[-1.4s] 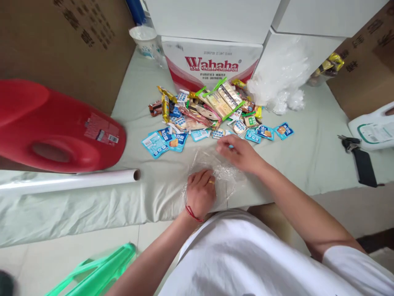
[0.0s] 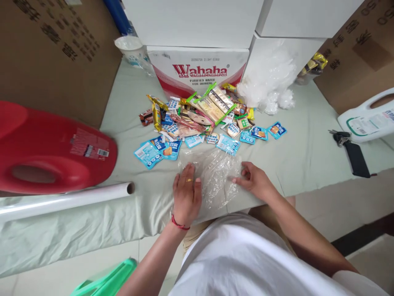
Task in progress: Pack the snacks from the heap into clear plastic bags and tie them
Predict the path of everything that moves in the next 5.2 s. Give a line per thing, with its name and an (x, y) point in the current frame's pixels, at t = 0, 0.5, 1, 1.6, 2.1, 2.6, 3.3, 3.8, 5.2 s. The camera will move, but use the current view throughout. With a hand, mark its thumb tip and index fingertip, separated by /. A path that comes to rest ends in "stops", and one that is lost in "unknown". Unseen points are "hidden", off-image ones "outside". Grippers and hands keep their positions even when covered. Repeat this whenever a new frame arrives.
clear plastic bag: (212, 179) (213, 186) (213, 186) (214, 183) (214, 176) (216, 178) (215, 183) (213, 185) (208, 191)
green-edged cracker packet: (209, 108) (209, 108) (209, 108) (209, 108) (209, 108) (209, 108) (206, 96) (195, 99) (209, 176)
left hand: (196, 180)/(195, 165) (189, 179)/(183, 166) (195, 186)/(187, 169) (194, 184)/(184, 168) (185, 186)/(181, 171) (201, 161)/(199, 150) (199, 160)/(200, 151) (199, 159)/(202, 150) (192, 155)/(197, 150)
right hand: (234, 176)/(240, 164) (250, 194)/(253, 197) (234, 164)/(234, 163) (240, 145)/(237, 145) (189, 213)/(182, 194) (216, 202)/(209, 197) (203, 108)/(215, 105) (202, 107)/(209, 100) (214, 182)/(206, 168)

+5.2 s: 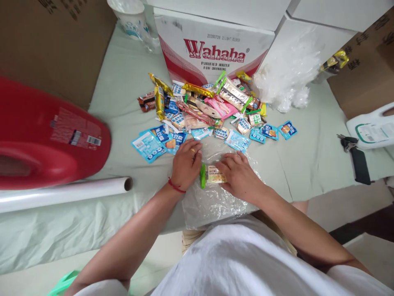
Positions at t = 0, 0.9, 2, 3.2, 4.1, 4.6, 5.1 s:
clear plastic bag: (215, 191) (220, 180) (227, 184) (226, 187) (227, 190) (225, 191) (216, 192)
left hand: (200, 151)/(204, 146) (200, 151)/(204, 145) (197, 152)/(200, 149) (199, 151)/(196, 137) (200, 183)/(204, 185) (198, 196)/(208, 189) (193, 194)/(199, 195)
right hand: (222, 182)/(214, 166) (214, 199)/(207, 188) (230, 272)/(208, 252) (208, 263)/(207, 261) (199, 225)/(186, 217) (209, 243)/(201, 238) (227, 185)/(227, 183)

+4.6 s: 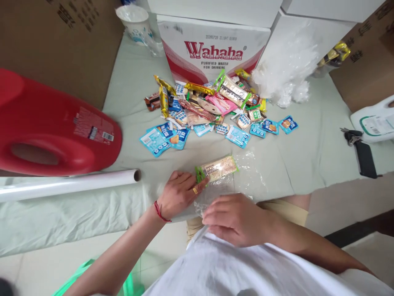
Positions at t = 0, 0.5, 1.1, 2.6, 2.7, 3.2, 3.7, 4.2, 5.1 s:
clear plastic bag: (225, 181) (217, 183) (220, 183) (214, 168) (206, 170) (205, 172) (206, 174) stops
green-edged cracker packet: (218, 169) (214, 171) (213, 170) (205, 173) (203, 173) (200, 174) (201, 175) stops
left hand: (200, 186)/(209, 179) (195, 184)/(201, 185) (197, 191)/(211, 183) (182, 180)/(184, 185) (182, 180)/(182, 185) (173, 190)/(174, 179) (160, 195)/(168, 194) (161, 179)/(162, 186) (168, 199)/(167, 204)
right hand: (209, 225)/(202, 221) (227, 176)/(228, 175) (240, 206)/(231, 200) (236, 144)/(230, 143) (217, 171)/(207, 168) (207, 184)/(192, 178) (207, 182)/(193, 179) stops

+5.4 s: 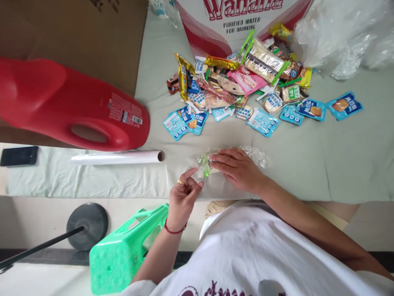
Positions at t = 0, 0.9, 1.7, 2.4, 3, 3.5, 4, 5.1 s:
clear plastic bag: (229, 162) (229, 162) (228, 162) (224, 162) (224, 163) (228, 161) (240, 155) (238, 156)
green-edged cracker packet: (219, 164) (219, 163) (219, 164) (217, 164) (217, 164) (215, 165) (229, 155) (224, 158)
left hand: (203, 181)/(198, 170) (205, 189)/(200, 193) (202, 175)/(193, 179) (183, 179)/(178, 175) (191, 168)/(177, 155) (195, 167)/(194, 169) (207, 156)/(212, 157) (230, 168)/(223, 151)
right hand: (222, 170)/(209, 166) (223, 171)/(208, 167) (224, 171)/(208, 167) (224, 170)/(209, 166) (222, 171)/(208, 167) (223, 175)/(210, 168) (218, 177)/(204, 170) (275, 139)/(274, 142)

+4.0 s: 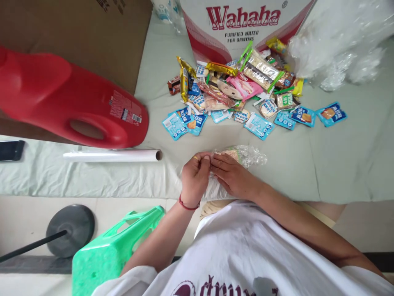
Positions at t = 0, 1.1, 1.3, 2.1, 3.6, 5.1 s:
clear plastic bag: (237, 156) (235, 157) (235, 158) (233, 156) (218, 155) outside
green-edged cracker packet: (227, 156) (222, 159) (222, 160) (221, 158) (218, 155) outside
left hand: (206, 156)/(211, 157) (228, 169)/(221, 152) (227, 169)/(221, 152) (227, 169)/(221, 153) (218, 184)/(223, 164) (281, 161)/(289, 155)
right hand: (216, 177)/(202, 170) (270, 142)/(269, 145) (277, 143)/(276, 149) (254, 152)/(255, 146) (220, 177)/(213, 161) outside

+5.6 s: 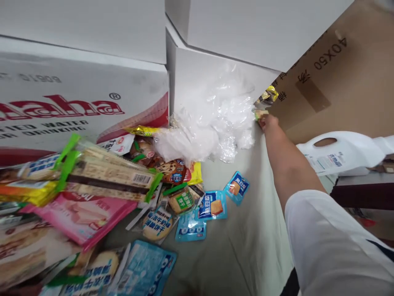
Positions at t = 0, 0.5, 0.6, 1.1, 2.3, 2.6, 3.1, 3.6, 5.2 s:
clear plastic bag: (227, 150) (227, 150) (227, 150) (234, 169) outside outside outside outside outside
right hand: (263, 110)/(261, 113) (268, 137)/(265, 142) (260, 150)/(261, 155) (241, 160)/(241, 162) outside outside outside outside/(226, 281) outside

